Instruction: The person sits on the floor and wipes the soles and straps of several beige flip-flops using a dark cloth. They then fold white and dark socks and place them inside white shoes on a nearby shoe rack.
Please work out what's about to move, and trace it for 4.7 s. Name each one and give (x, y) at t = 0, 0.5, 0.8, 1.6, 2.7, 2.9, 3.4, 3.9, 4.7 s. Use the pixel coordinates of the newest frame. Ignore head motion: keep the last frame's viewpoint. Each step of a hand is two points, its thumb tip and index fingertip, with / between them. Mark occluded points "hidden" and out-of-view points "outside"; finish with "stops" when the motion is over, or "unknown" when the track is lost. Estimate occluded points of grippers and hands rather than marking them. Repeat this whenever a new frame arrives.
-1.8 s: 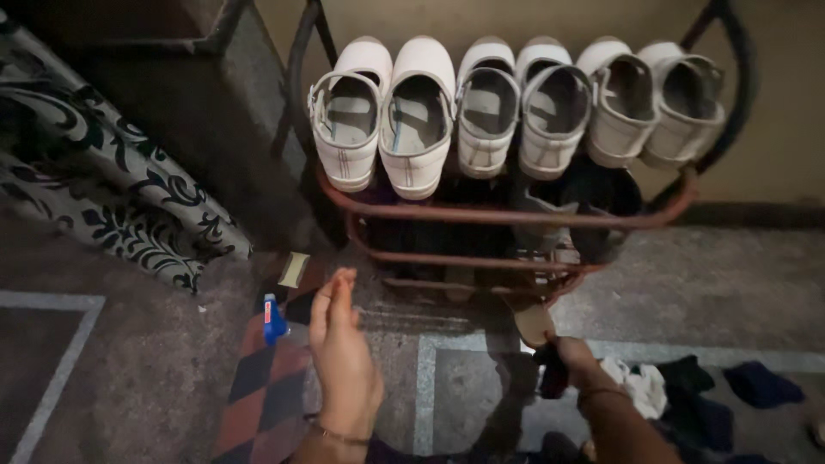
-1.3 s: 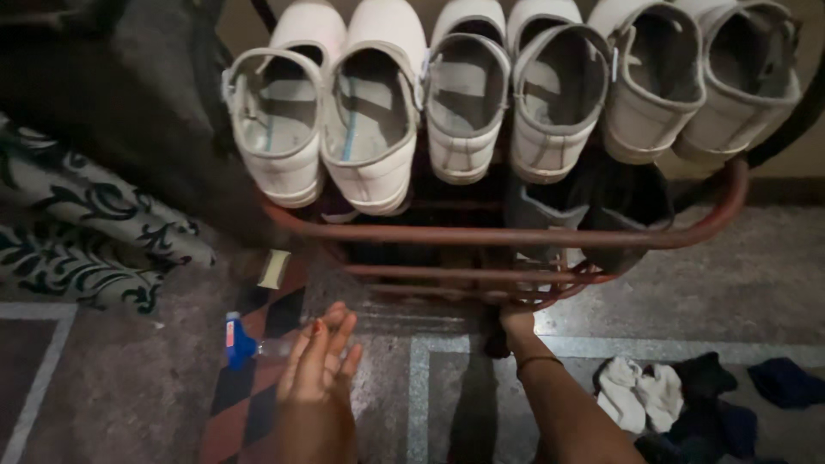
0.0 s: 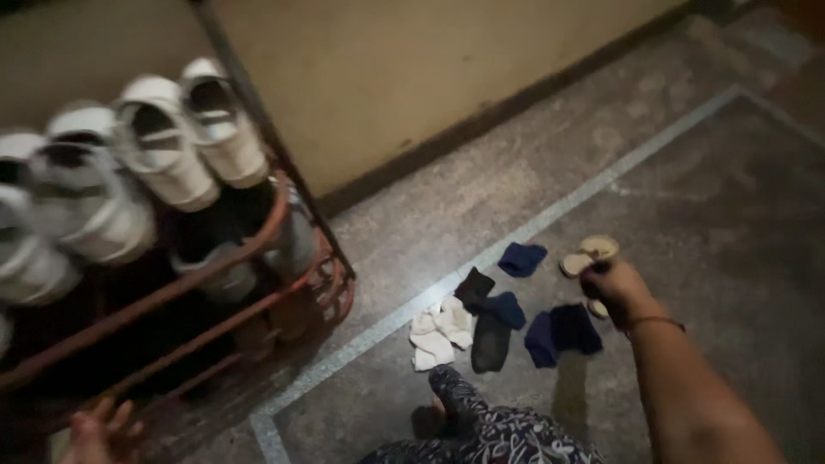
beige flip-flop: (599, 307) (617, 266) (592, 238) (7, 458) outside outside outside outside (328, 314)
dark wiping cloth: (594, 280) (588, 310) (571, 280) outside (113, 439) (94, 442) outside outside (398, 356)
left hand: (107, 407)/(111, 408) (149, 405)/(155, 419) (152, 392)/(167, 403) (66, 448)/(170, 388) outside outside outside/(136, 439) outside/(29, 462) outside/(88, 438)
right hand: (580, 272)/(586, 262) (577, 274)/(596, 265) (567, 256)/(583, 245) outside (109, 441)/(80, 431) (96, 455)/(66, 446) outside outside (357, 331)/(362, 344)

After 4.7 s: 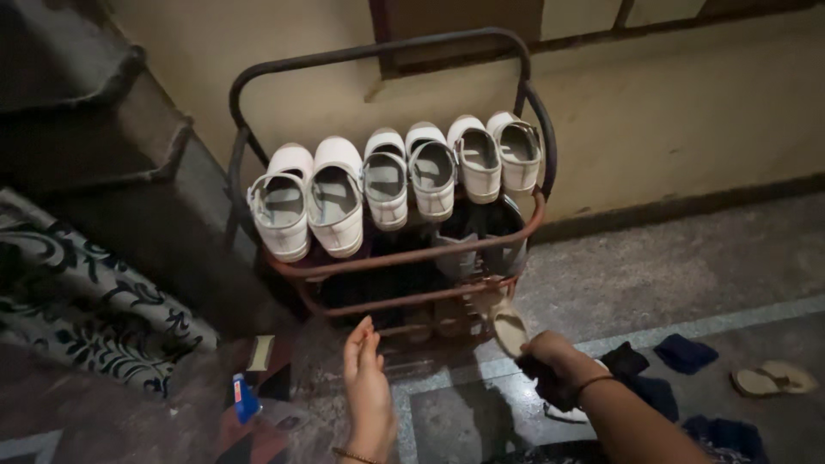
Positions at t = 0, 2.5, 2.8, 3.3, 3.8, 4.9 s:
beige flip-flop: (773, 380) (756, 330) (653, 235) (397, 344) (405, 404) (414, 395)
dark wiping cloth: (547, 380) (748, 378) (688, 304) (467, 387) (413, 298) (435, 309)
left hand: (367, 335)/(370, 322) (381, 340)/(376, 347) (417, 334)/(417, 336) (380, 332)/(421, 313) (392, 361)/(432, 366) (401, 361)/(433, 370)
right hand: (517, 345)/(517, 357) (737, 353)/(766, 334) (666, 296)/(674, 243) (454, 390)/(431, 320) (432, 335)/(409, 319) (452, 334)/(433, 310)

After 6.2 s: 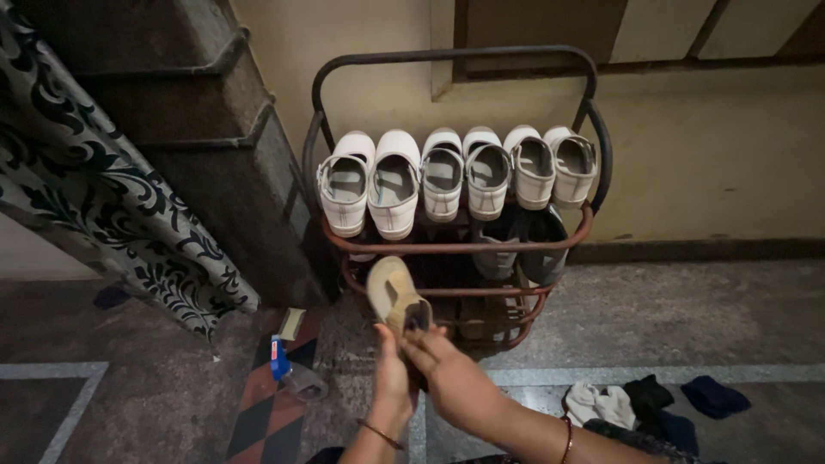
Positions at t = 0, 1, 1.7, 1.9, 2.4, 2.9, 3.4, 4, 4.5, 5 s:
beige flip-flop: (397, 302) (412, 311) (504, 325) (507, 314) hidden hidden hidden hidden hidden hidden
dark wiping cloth: (418, 322) (468, 394) (540, 383) (527, 364) (510, 329) (498, 315) (512, 310) (700, 354) outside outside
left hand: (374, 325)/(423, 320) (390, 331)/(419, 319) (383, 317)/(400, 315) (385, 320)/(395, 319) (380, 325)/(389, 322) (382, 327)/(389, 328) (384, 321)/(393, 321) (393, 313)/(399, 315) (403, 321)/(403, 322) (401, 331)/(403, 333)
right hand: (426, 375)/(404, 344) (438, 355)/(440, 358) (518, 350)/(524, 356) (515, 333)/(515, 340) (514, 292)/(520, 289) (507, 271)/(534, 267) (508, 266)/(511, 259) (685, 343)/(689, 341) outside (660, 425)/(659, 415)

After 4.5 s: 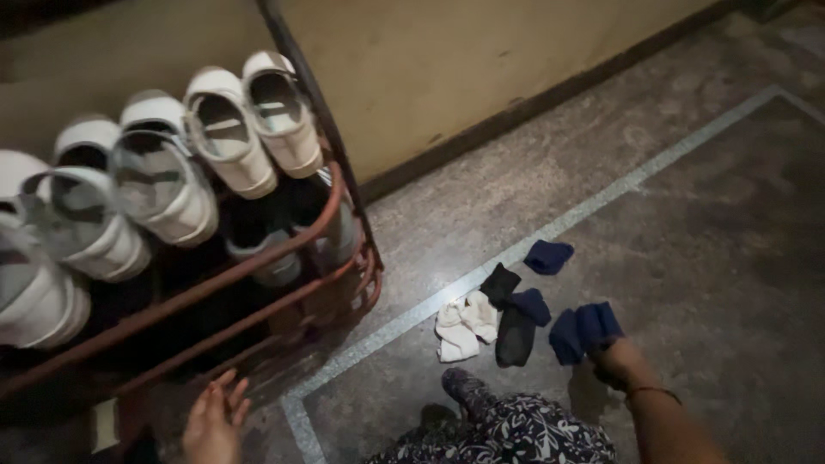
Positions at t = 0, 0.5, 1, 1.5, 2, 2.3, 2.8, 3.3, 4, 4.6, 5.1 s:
white sock: (480, 316) (480, 316) (475, 320) (321, 328) (151, 381) (191, 447) (199, 442) (213, 460) (210, 454) (211, 451) (214, 460)
left hand: (212, 386)/(221, 380) (228, 388)/(238, 384) (235, 381)/(245, 373) (290, 396)/(259, 356) outside outside (163, 447)/(142, 406) (157, 449)/(163, 424) (151, 458)/(136, 436) (132, 460)/(145, 440) outside/(116, 442)
right hand: (586, 349)/(590, 352) (527, 323)/(524, 313) (483, 328)/(477, 315) (345, 296)/(335, 294) (225, 333)/(208, 307) (218, 392)/(208, 346) (179, 407)/(177, 397) (218, 390)/(195, 389) (203, 409)/(180, 392) (234, 373)/(208, 387) (209, 402)/(185, 378)

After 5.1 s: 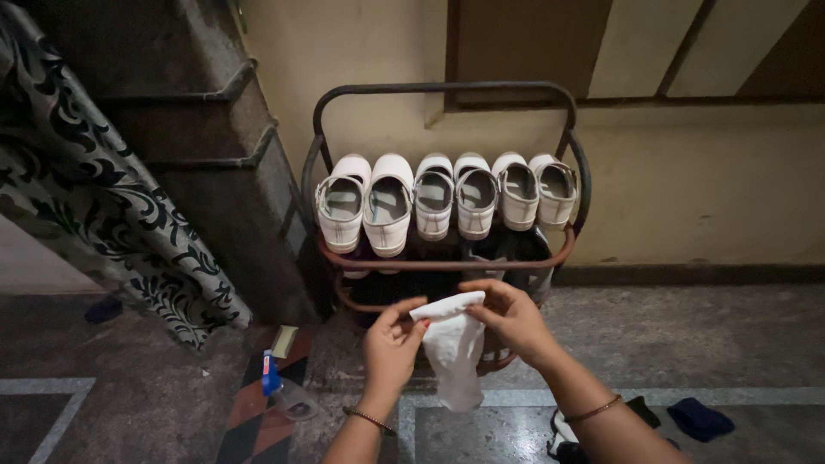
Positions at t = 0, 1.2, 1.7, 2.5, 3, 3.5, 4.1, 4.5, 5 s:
white sock: (452, 344) (452, 332) (446, 327) (447, 282) (456, 278) (447, 281) (452, 273) (453, 281) (448, 279)
left hand: (426, 322)/(422, 303) (425, 316)/(422, 307) (423, 312)/(423, 295) (419, 259)/(422, 253) (435, 262)/(431, 245) (421, 262)/(424, 252) (426, 264)/(415, 241) (432, 266)/(430, 252) (416, 264)/(426, 259)
right hand: (470, 310)/(463, 291) (468, 305)/(461, 295) (472, 303)/(463, 290) (478, 251)/(465, 247) (476, 255)/(471, 238) (476, 258)/(466, 249) (473, 259)/(469, 235) (478, 263)/(469, 251) (482, 254)/(468, 250)

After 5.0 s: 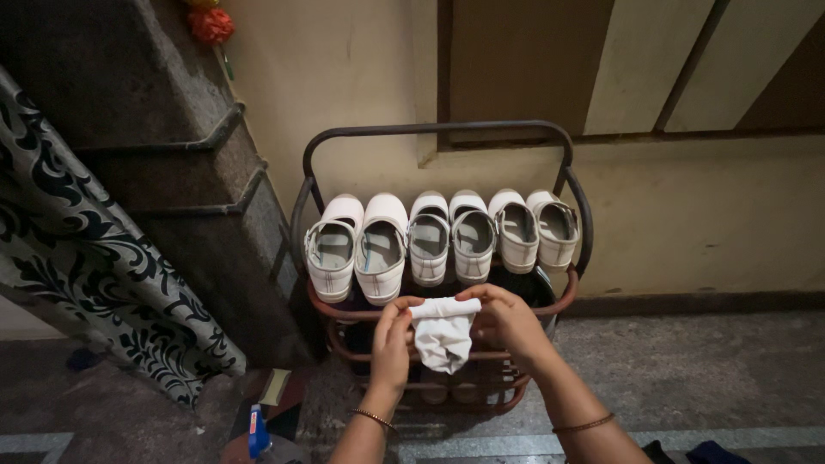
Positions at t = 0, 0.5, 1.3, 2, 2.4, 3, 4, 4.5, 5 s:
white sock: (443, 331) (448, 323) (447, 321) (429, 318) (422, 320) (476, 233) stops
left hand: (410, 315)/(420, 308) (429, 321)/(418, 294) (431, 321)/(433, 303) (421, 316)/(412, 294) (416, 318)/(405, 292) (437, 347)/(426, 314) (435, 348)/(429, 316) (440, 349)/(431, 302) (420, 343)/(419, 305)
right hand: (477, 305)/(463, 300) (463, 317)/(459, 292) (474, 325)/(465, 321) (451, 345)/(437, 324) (444, 345)/(427, 328) (485, 248)/(481, 230) (469, 267)/(471, 242) (718, 420)/(709, 393) outside

